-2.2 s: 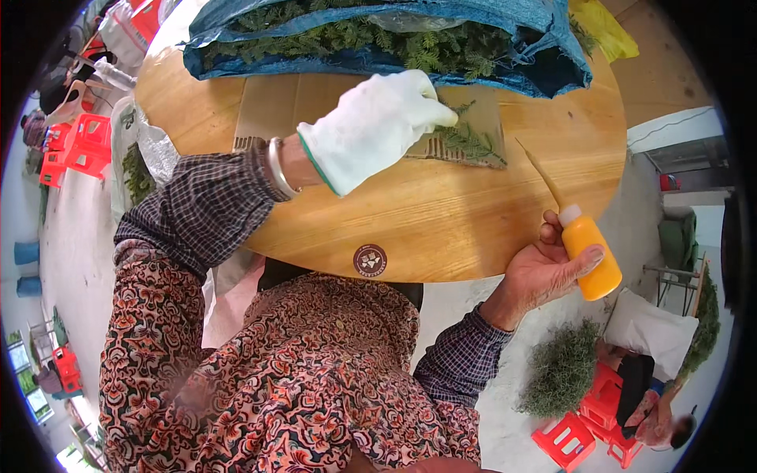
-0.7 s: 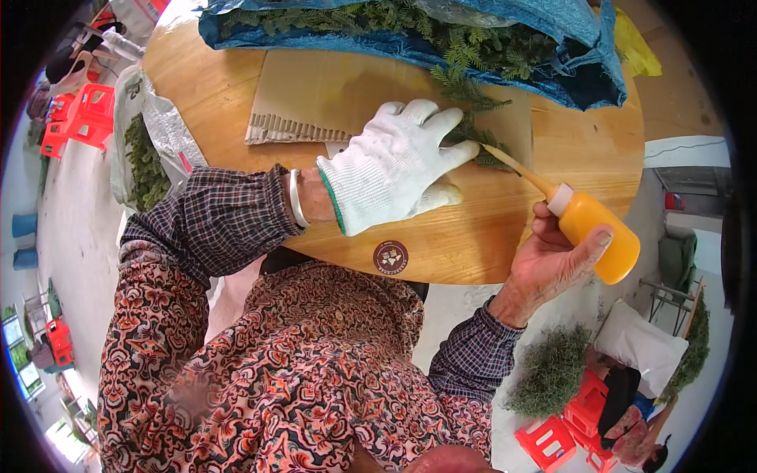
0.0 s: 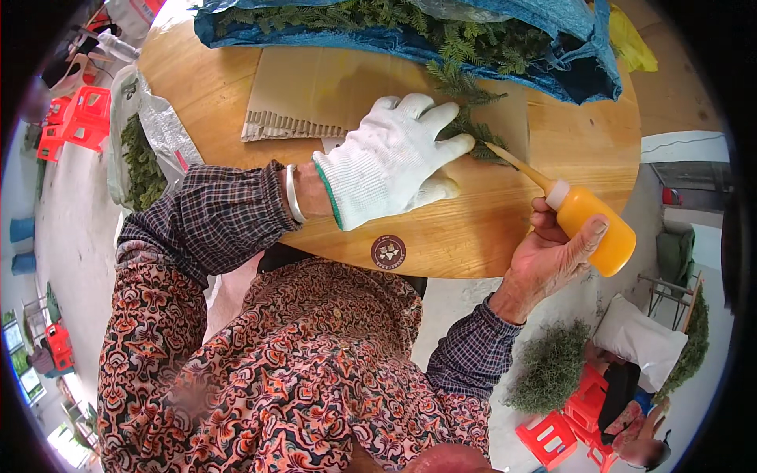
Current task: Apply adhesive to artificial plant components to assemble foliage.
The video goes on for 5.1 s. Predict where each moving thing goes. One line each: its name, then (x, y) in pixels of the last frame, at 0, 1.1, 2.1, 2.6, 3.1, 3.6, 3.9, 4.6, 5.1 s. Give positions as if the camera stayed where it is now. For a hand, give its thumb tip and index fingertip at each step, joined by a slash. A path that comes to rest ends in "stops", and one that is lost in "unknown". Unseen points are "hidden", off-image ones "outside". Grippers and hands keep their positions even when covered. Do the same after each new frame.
orange glue bottle with long nozzle: (589, 225) (594, 246) (593, 238) (598, 242) (597, 246) (597, 254) (602, 256) (612, 238) (547, 218)
green artificial fir sprig: (478, 137) (477, 139) (460, 120) (464, 123) (464, 125) (463, 122) (462, 120) (428, 134) (171, 75)
left hand: (442, 183)/(462, 140) (432, 181)/(455, 139) (418, 167)/(437, 125) stops
right hand: (606, 222)/(590, 205) (612, 244)/(596, 229) (612, 234)/(594, 217) (616, 241)/(596, 219) (615, 243)/(598, 228) (614, 253)/(599, 235) (619, 256)/(600, 234) (632, 244)/(605, 206) (567, 217)/(541, 195)

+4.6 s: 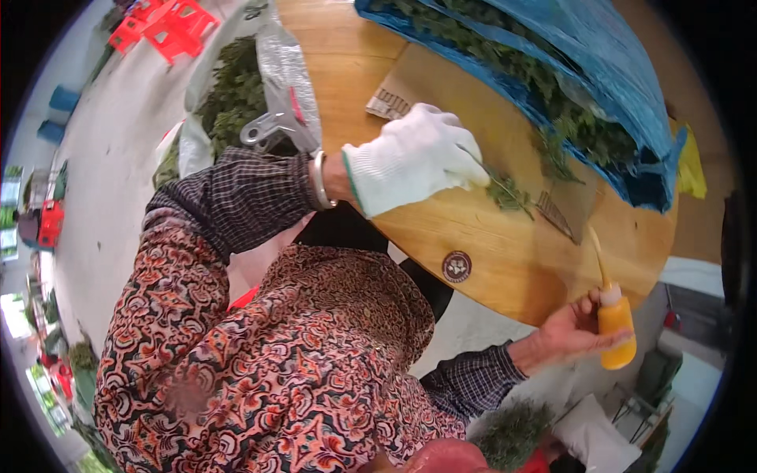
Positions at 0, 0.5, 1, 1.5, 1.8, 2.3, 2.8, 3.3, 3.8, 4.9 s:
orange glue bottle with long nozzle: (615, 325) (566, 296) (592, 315) (578, 322) (574, 321) (582, 317) (591, 314) (584, 298) stops
green artificial fir sprig: (506, 193) (299, 37) hidden hidden hidden hidden hidden hidden hidden hidden
green artificial fir sprig: (554, 157) (554, 157) (554, 157) (533, 179) (504, 196) (524, 193) (529, 197) (530, 198) (530, 195) (536, 199)
left hand: (460, 185)/(475, 182) (274, 75)/(280, 60) (355, 63)/(368, 48) (502, 163)/(514, 158) (482, 168)/(502, 172) (487, 201)/(500, 190) (495, 211)/(510, 197) (496, 212)/(512, 195) (490, 211)/(508, 195) (502, 218)/(523, 195)
right hand: (631, 334)/(617, 297) (583, 299)/(567, 274) (608, 323)/(595, 294) (590, 333)/(581, 303) (589, 335)/(581, 300) (596, 332)/(586, 295) (606, 331)/(597, 291) (596, 296)/(588, 274) (591, 296)/(581, 283) (593, 297)/(584, 287)

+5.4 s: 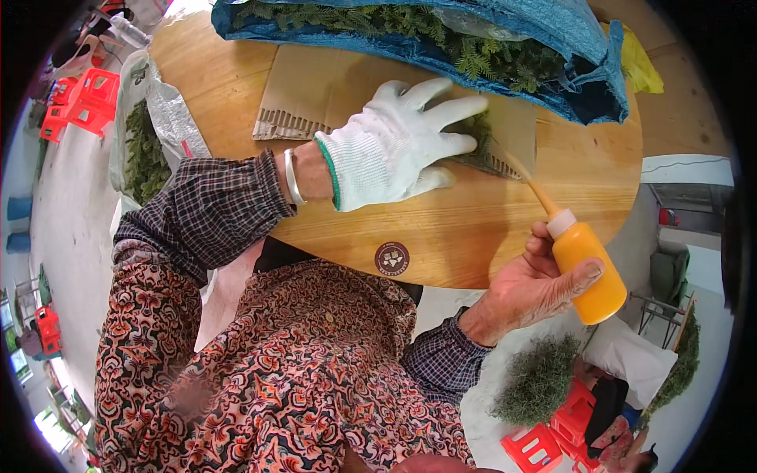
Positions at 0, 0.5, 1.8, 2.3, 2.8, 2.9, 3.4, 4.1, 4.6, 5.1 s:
orange glue bottle with long nozzle: (585, 267) (588, 270) (573, 238) (570, 248) (570, 251) (570, 254) (566, 262) (565, 274) (567, 290) (565, 281)
right hand: (603, 266)/(585, 242) (607, 275)/(586, 240) (578, 222)/(574, 213) (580, 233)/(574, 224) (579, 236)/(573, 226) (578, 238)/(573, 229) (576, 248)/(572, 235) (577, 262)/(571, 248) (577, 277)/(571, 256) (573, 271)/(574, 259)

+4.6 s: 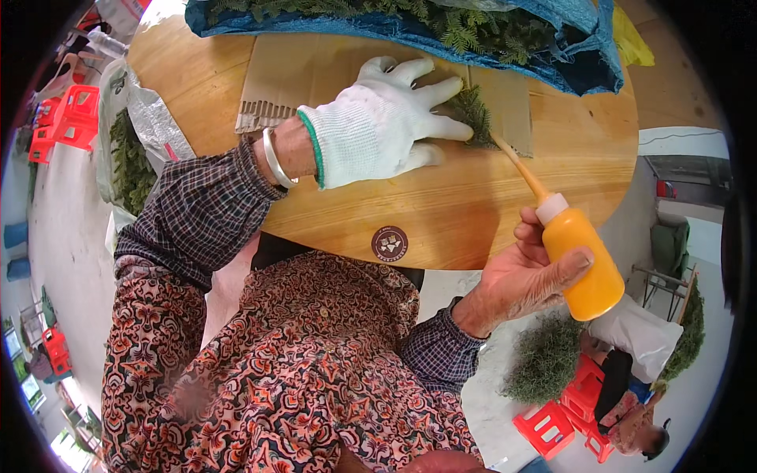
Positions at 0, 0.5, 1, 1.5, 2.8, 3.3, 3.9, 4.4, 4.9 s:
orange glue bottle with long nozzle: (580, 258) (577, 249) (579, 256) (577, 259) (588, 259) (589, 261) (565, 254) (526, 235) (496, 198)
green artificial fir sprig: (472, 116) (471, 115) (470, 115) (470, 116) (467, 115) (468, 115) (439, 117) stops
left hand: (434, 144)/(455, 128) (434, 145)/(454, 126) (432, 146)/(452, 125) (431, 146)/(452, 125) (428, 144)/(450, 126) (432, 147)/(453, 128) (402, 131)/(424, 104) (385, 129)/(421, 92) (386, 139)/(434, 111)
right hand: (590, 243)/(580, 224) (585, 237)/(582, 228) (589, 245)/(585, 234) (588, 253)/(583, 237) (600, 252)/(590, 234) (600, 253)/(592, 235) (553, 236)/(570, 236) (504, 211)/(561, 229) (483, 198)/(525, 186)

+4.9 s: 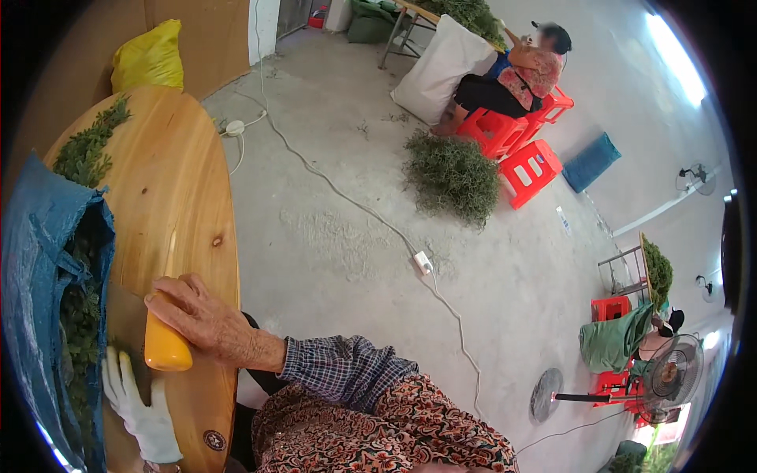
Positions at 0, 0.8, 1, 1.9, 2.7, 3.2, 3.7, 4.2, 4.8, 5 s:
orange glue bottle with long nozzle: (168, 325) (171, 321) (171, 318) (165, 323) (166, 309) (173, 303) (154, 323) (163, 309) (165, 272) (157, 271)
left hand: (148, 386)/(121, 354) (184, 360)/(142, 316) (185, 348)/(148, 310) (172, 354)/(147, 315) (171, 340)/(147, 297) (181, 338)/(149, 294) (160, 355)/(130, 311) (159, 336)/(143, 298) (166, 305)/(149, 268) (165, 301)/(144, 264)
right hand: (174, 330)/(152, 302) (264, 279)/(273, 249) (287, 289)/(303, 285) (239, 357)/(227, 329) (293, 258)/(291, 276) (312, 279)/(294, 294) (314, 296)/(294, 302) (292, 280)/(281, 293) (294, 215)/(305, 187) (184, 265)/(168, 227)

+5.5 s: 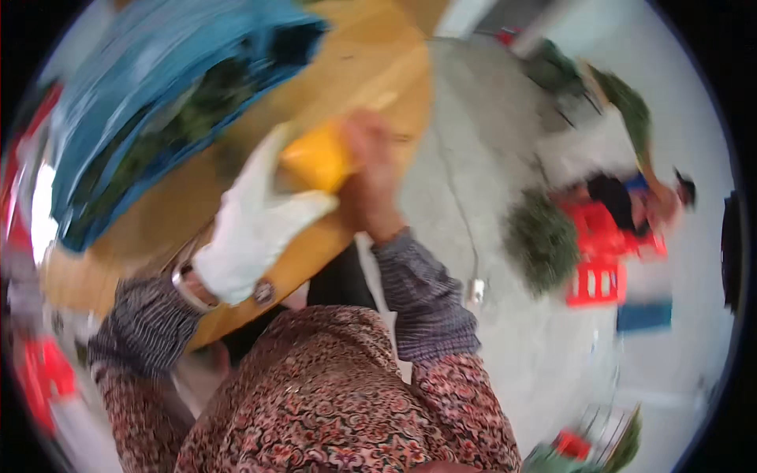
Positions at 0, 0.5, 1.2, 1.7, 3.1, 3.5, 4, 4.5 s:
orange glue bottle with long nozzle: (322, 156) (421, 133) (395, 116) (405, 113) (415, 123) (419, 118) (410, 116) (365, 114)
green artificial fir sprig: (231, 156) (144, 194) (56, 259) hidden hidden hidden hidden hidden
green artificial fir sprig: hidden hidden hidden hidden (227, 184) (234, 190) (223, 162) (209, 159)
left hand: (318, 205)/(284, 140) (269, 194)/(267, 158) (98, 260)/(91, 251) (114, 255)/(94, 228) (192, 190)/(187, 178) (215, 207)/(210, 184) (199, 186)/(196, 169) (194, 177)/(186, 149)
right hand: (343, 139)/(343, 118) (400, 128)/(404, 106) (382, 100)/(363, 100) (397, 102)/(381, 100) (416, 113)/(389, 102) (412, 105)/(392, 95) (411, 105)/(385, 92) (370, 105)/(338, 90)

